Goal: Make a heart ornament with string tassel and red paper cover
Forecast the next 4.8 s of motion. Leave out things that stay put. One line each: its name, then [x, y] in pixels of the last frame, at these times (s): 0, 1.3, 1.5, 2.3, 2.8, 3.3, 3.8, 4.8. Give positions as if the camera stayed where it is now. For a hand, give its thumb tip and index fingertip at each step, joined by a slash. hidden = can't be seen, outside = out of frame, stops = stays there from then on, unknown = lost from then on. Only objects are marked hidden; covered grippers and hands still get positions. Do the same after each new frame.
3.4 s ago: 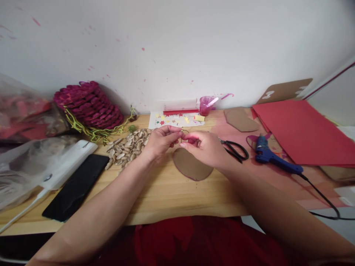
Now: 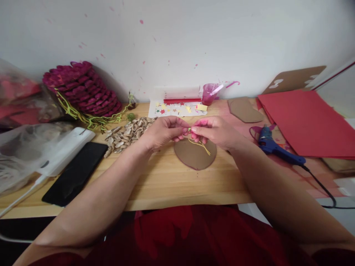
right hand: [191, 130]/[193, 137] [191, 128]/[194, 133] [191, 127]/[194, 131] [188, 126]/[192, 127] [190, 127]/[194, 125] [190, 127]/[195, 126] [190, 129]/[195, 126] [189, 127]/[193, 128]

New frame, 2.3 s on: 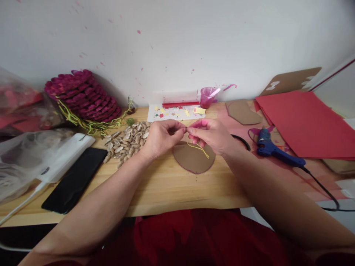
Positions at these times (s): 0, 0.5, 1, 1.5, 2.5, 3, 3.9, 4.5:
short yellow string: [187, 129] [186, 131] [184, 134] [184, 136] [185, 131] [186, 129] [180, 131] [180, 132]
left hand: [185, 130]/[186, 132] [188, 130]/[187, 132] [188, 129]/[189, 134] [190, 134]/[189, 135] [187, 130]/[184, 132] [186, 127]/[184, 128] [180, 125]/[178, 125] [183, 123]/[179, 125]

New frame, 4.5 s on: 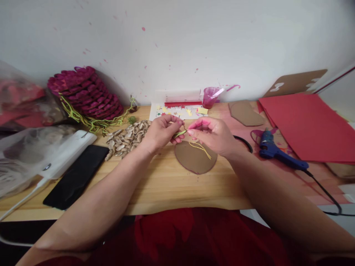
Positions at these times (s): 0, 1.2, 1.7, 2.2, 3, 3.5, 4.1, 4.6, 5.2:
left hand: [186, 123]/[182, 125] [191, 127]/[185, 128] [190, 129]/[186, 132] [188, 125]/[183, 130] [189, 127]/[187, 131] [189, 128]/[186, 132] [187, 126]/[183, 130] [191, 131]/[186, 132] [184, 121]/[180, 125]
right hand: [187, 132]/[189, 130] [191, 131]/[192, 132] [192, 132]/[193, 133] [193, 136]/[195, 136] [188, 137]/[191, 138] [190, 140]/[193, 141] [189, 136]/[192, 137] [191, 138]/[193, 137] [188, 136]/[189, 133]

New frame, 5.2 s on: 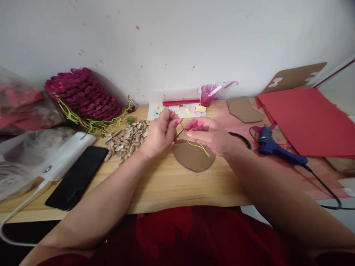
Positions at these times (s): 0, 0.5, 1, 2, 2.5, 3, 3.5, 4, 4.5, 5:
short yellow string: [182, 129] [186, 136] [180, 124] [186, 121] [184, 134] [188, 123] [186, 121] [187, 122] [189, 123] [191, 122]
left hand: [181, 119]/[177, 123] [190, 133]/[183, 133] [179, 120]/[176, 123] [190, 131]/[185, 128] [190, 138]/[188, 140] [188, 134]/[188, 135] [195, 135]/[191, 136] [189, 130]/[188, 132] [188, 133]/[192, 136] [189, 134]/[192, 137]
right hand: [185, 134]/[186, 131] [186, 133]/[188, 135] [190, 124]/[189, 121] [187, 124]/[191, 126] [187, 129]/[190, 136] [188, 122]/[194, 124] [189, 123]/[192, 126] [191, 123]/[192, 125] [191, 124]/[192, 128] [189, 121]/[193, 125]

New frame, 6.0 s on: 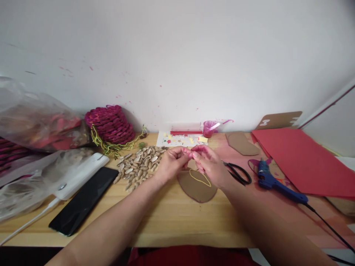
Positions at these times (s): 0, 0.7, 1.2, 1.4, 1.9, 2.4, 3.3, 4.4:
short yellow string: [191, 152] [191, 156] [190, 156] [191, 154] [192, 156] [191, 162] [193, 158] [192, 158]
left hand: [196, 155]/[192, 158] [191, 154]/[189, 158] [194, 152]/[189, 155] [194, 153]/[190, 156] [185, 159]/[195, 147] [188, 162]/[191, 164] [197, 163]/[192, 163] [196, 163]/[192, 162]
right hand: [192, 154]/[193, 154] [191, 158]/[194, 162] [192, 158]/[189, 159] [189, 159]/[189, 161] [190, 159]/[195, 161] [191, 161]/[194, 163] [192, 157]/[196, 158] [192, 157]/[196, 158]

